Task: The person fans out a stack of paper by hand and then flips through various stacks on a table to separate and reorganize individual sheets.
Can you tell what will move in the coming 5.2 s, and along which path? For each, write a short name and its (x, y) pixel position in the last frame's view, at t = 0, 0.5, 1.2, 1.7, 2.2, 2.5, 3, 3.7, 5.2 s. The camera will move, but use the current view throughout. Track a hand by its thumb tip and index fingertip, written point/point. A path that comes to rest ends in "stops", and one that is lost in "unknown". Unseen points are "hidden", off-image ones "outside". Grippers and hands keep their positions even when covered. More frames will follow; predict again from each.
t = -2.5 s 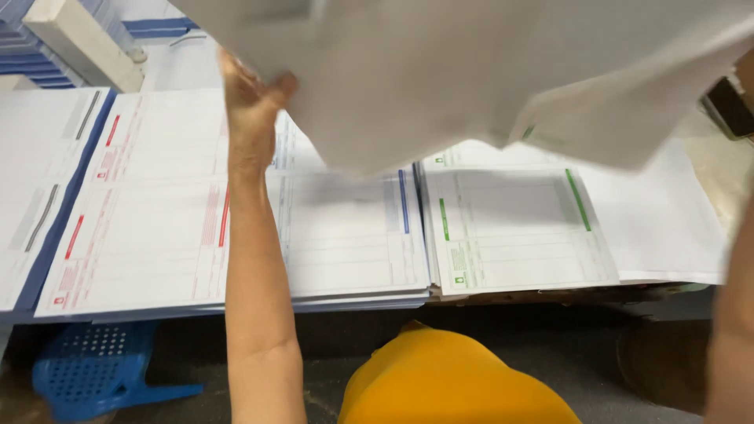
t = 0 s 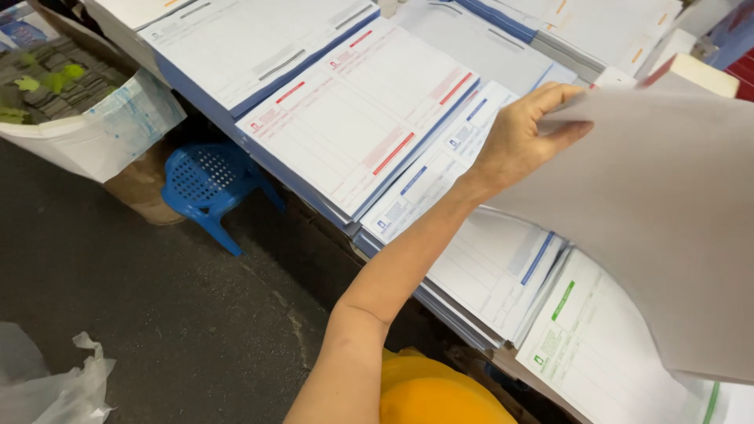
bundle of white paper sheets: (654, 212) (654, 221) (747, 380) outside outside hidden hidden hidden hidden
left hand: (587, 136)/(587, 95) (556, 136)/(549, 78) (502, 239)/(511, 220) (504, 246)/(507, 233) (464, 213)/(468, 187) (341, 192)/(351, 180) (221, 181)/(231, 170) (167, 103)/(181, 97) outside

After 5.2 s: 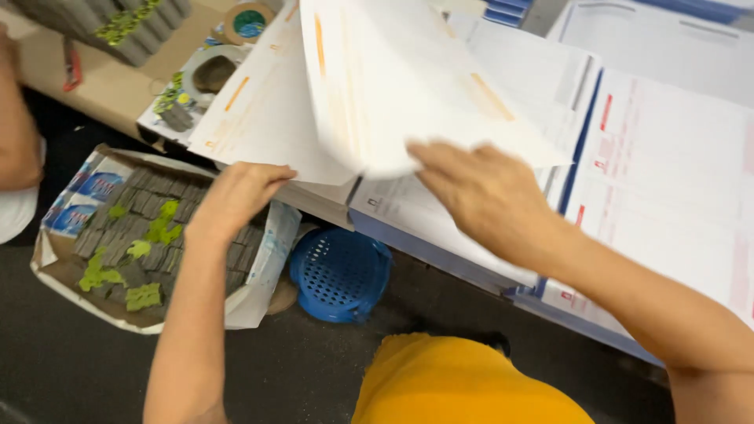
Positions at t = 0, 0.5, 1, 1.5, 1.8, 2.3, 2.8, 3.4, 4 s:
set of forms with orange-printed top sheet: (412, 82) (535, 139) (531, 143) (505, 143) (593, 123) (708, 216) outside outside outside
set of forms with orange-printed top sheet: (269, 106) (316, 71) (318, 80) (293, 55) (308, 84) (441, 121) (463, 125) (452, 134) (517, 114)
left hand: (282, 183)/(291, 171) (268, 157)/(258, 167) (270, 166)/(269, 162) (235, 102)/(212, 74) (330, 165)/(352, 158) (421, 229)/(431, 218) (421, 213)/(404, 213) (414, 193)/(406, 187) (470, 159)/(462, 136)
right hand: (440, 175)/(418, 162) (478, 255)/(481, 242) (487, 238)/(495, 234) (506, 201)/(512, 187) (658, 160)/(648, 127) (628, 337)/(637, 308) (690, 346)/(687, 324) (711, 320)/(707, 322) outside

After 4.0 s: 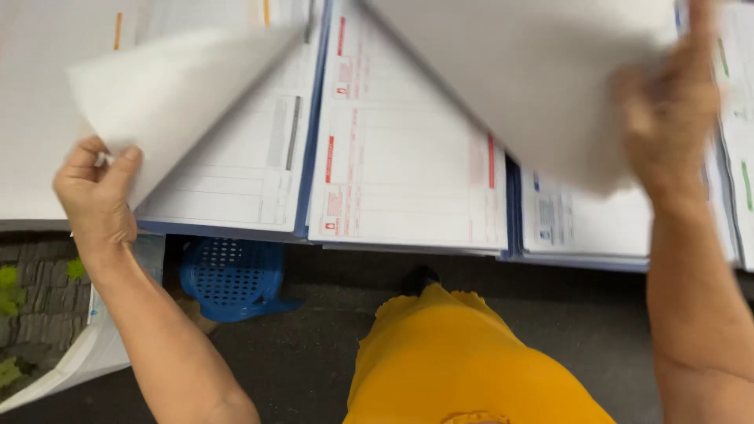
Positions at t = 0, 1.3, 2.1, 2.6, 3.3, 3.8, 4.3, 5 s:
set of forms with orange-printed top sheet: (542, 71) (638, 132) (650, 137) outside outside outside outside outside
set of forms with orange-printed top sheet: (183, 94) (393, 130) (412, 121) (511, 125) (596, 105) (692, 110) (712, 146) outside
left hand: (147, 153)/(123, 134) (379, 218)/(369, 216) (363, 191)/(353, 155) (564, 235)/(577, 216) (570, 192)/(543, 170) (670, 184)/(667, 145) outside outside
right hand: (633, 91)/(669, 25) (652, 239)/(652, 234) (655, 208)/(652, 196) outside outside outside unknown

